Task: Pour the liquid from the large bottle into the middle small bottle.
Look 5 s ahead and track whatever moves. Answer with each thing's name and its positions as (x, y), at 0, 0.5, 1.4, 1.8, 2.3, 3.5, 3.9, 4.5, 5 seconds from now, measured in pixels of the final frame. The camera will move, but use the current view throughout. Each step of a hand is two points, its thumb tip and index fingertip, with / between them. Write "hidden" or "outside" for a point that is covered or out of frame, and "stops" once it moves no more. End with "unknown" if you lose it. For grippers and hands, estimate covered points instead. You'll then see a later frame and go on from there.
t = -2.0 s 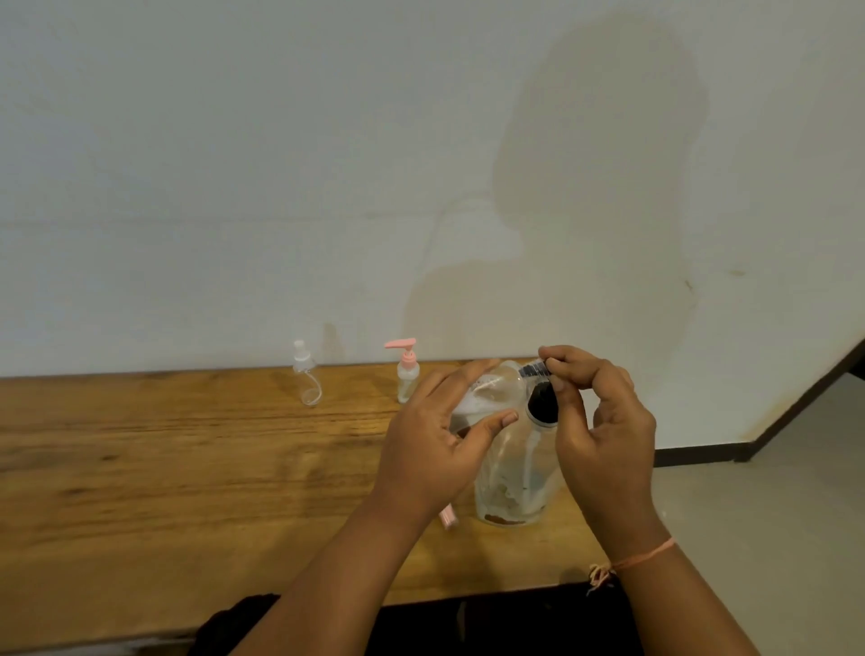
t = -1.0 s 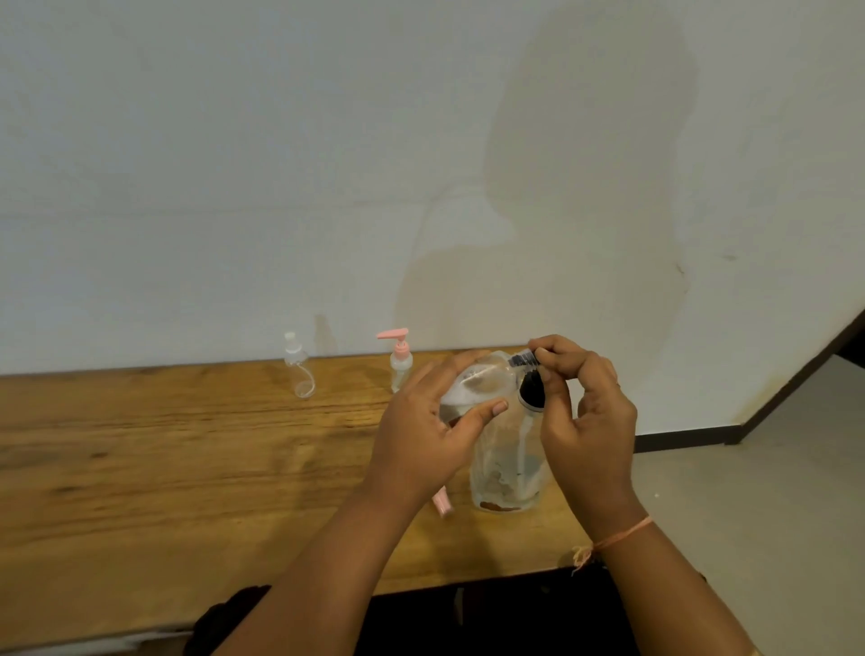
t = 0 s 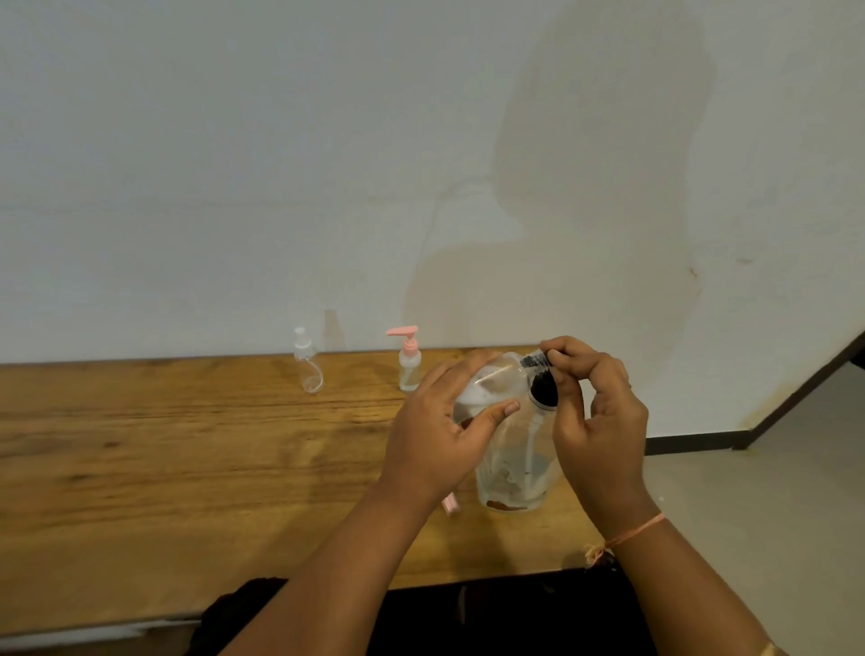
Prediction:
right hand: (558, 370)/(549, 353) (559, 364)/(550, 351) (564, 369)/(555, 351) (562, 369)/(552, 355) (560, 367)/(553, 355) (563, 363)/(553, 351) (565, 368)/(554, 349) (521, 271)/(506, 338) (519, 305)/(500, 351)

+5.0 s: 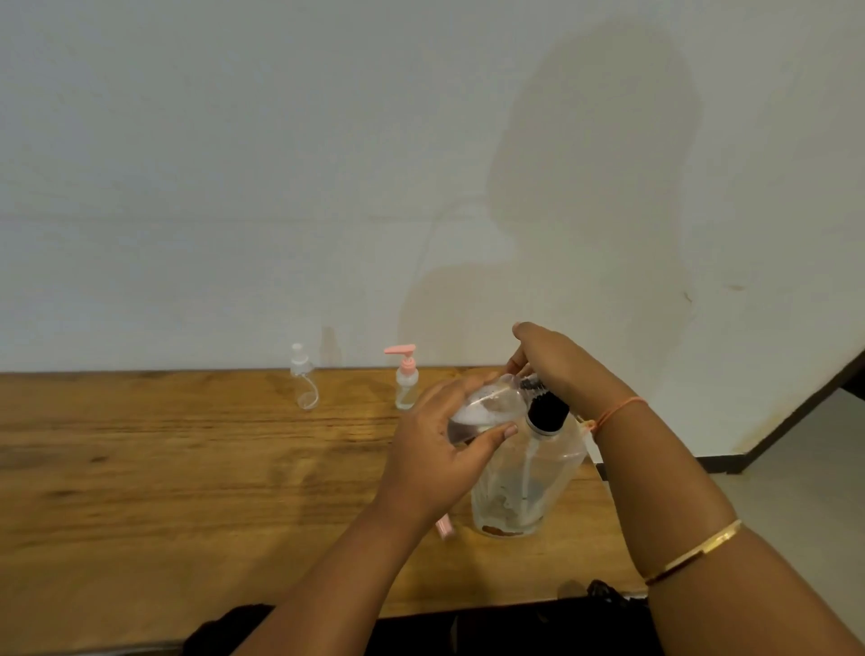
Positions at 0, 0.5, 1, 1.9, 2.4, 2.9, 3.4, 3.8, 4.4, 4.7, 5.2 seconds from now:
right hand: (518, 328)/(499, 373) (518, 330)/(502, 380) (523, 321)/(507, 369) (518, 315)/(495, 366) (513, 309)/(506, 372) (513, 307)/(503, 368) (507, 302)/(500, 363) (511, 303)/(499, 367) (514, 303)/(497, 369) (518, 309)/(504, 371) (512, 301)/(505, 356)

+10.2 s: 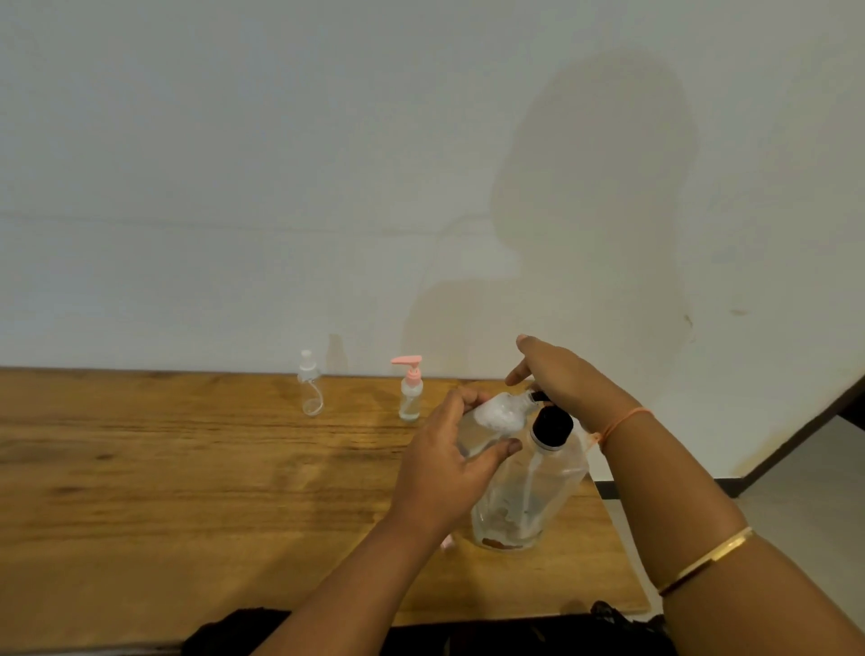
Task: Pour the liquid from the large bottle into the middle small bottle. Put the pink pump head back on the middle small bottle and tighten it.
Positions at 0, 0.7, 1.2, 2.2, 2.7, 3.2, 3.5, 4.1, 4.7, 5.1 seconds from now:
small clear plastic bottle: (491, 425) (490, 424) (492, 424) (410, 419) (367, 423) (372, 427) (372, 416) (370, 412) (416, 434) (424, 438)
pink spray pump head with tube: (446, 542) (446, 542) (446, 542) (446, 542) (446, 542) (404, 523) (398, 476) (435, 490) (425, 446) (420, 435)
left hand: (525, 439)/(503, 401) (525, 437)/(503, 398) (527, 437)/(507, 401) (447, 422)/(420, 394) (398, 426)/(372, 401) (403, 436)/(377, 405) (400, 427)/(376, 396) (395, 424)/(376, 395) (442, 452)/(429, 413) (450, 452)/(435, 414)
right hand: (521, 335)/(504, 377) (521, 330)/(502, 372) (523, 336)/(499, 369) (525, 340)/(504, 340) (427, 503)/(423, 489) (426, 501)/(422, 491) (433, 424)/(426, 420) (445, 420)/(437, 430) (434, 404)/(431, 366) (433, 402)/(442, 347)

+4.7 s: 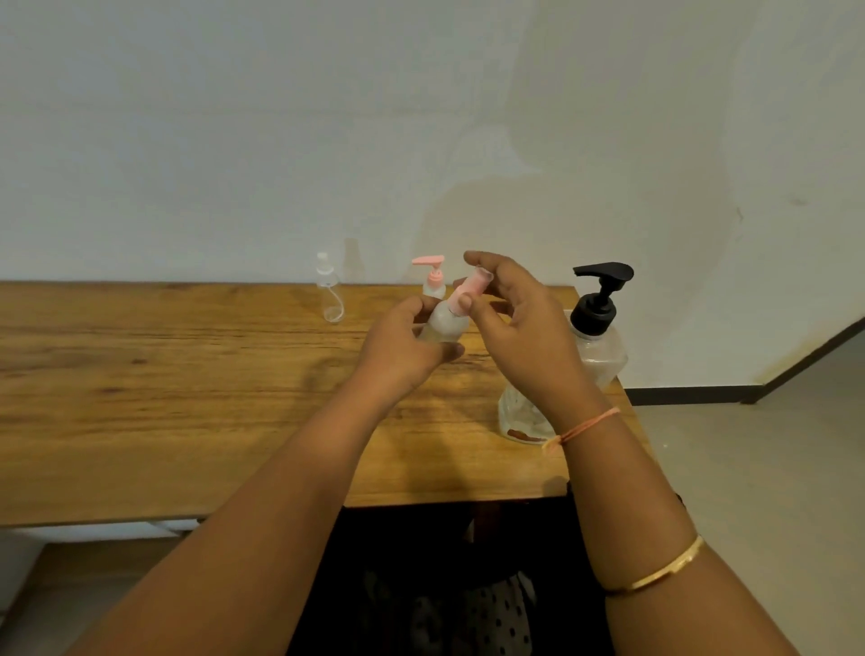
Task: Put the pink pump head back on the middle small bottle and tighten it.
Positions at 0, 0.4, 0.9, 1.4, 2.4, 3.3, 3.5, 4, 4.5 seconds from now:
small clear plastic bottle: (442, 329) (450, 332) (458, 331) (460, 333) (462, 336) (458, 333) (456, 332) (463, 332) (464, 340)
pink spray pump head with tube: (469, 289) (461, 282) (462, 269) (469, 280) (473, 272) (471, 270) (467, 269) (469, 261) (478, 263)
left hand: (469, 345)/(455, 308) (478, 344)/(461, 309) (488, 336)/(472, 306) (492, 341)/(472, 307) (489, 337)/(474, 301) (485, 335)/(471, 302) (484, 335)/(470, 305) (485, 336)/(479, 312) (484, 346)/(483, 322)
right hand: (462, 293)/(458, 252) (461, 291)/(469, 232) (461, 276)/(485, 222) (482, 289)/(487, 230) (446, 286)/(482, 235) (442, 284)/(468, 274) (452, 275)/(445, 256) (458, 282)/(449, 256) (459, 281)/(458, 250)

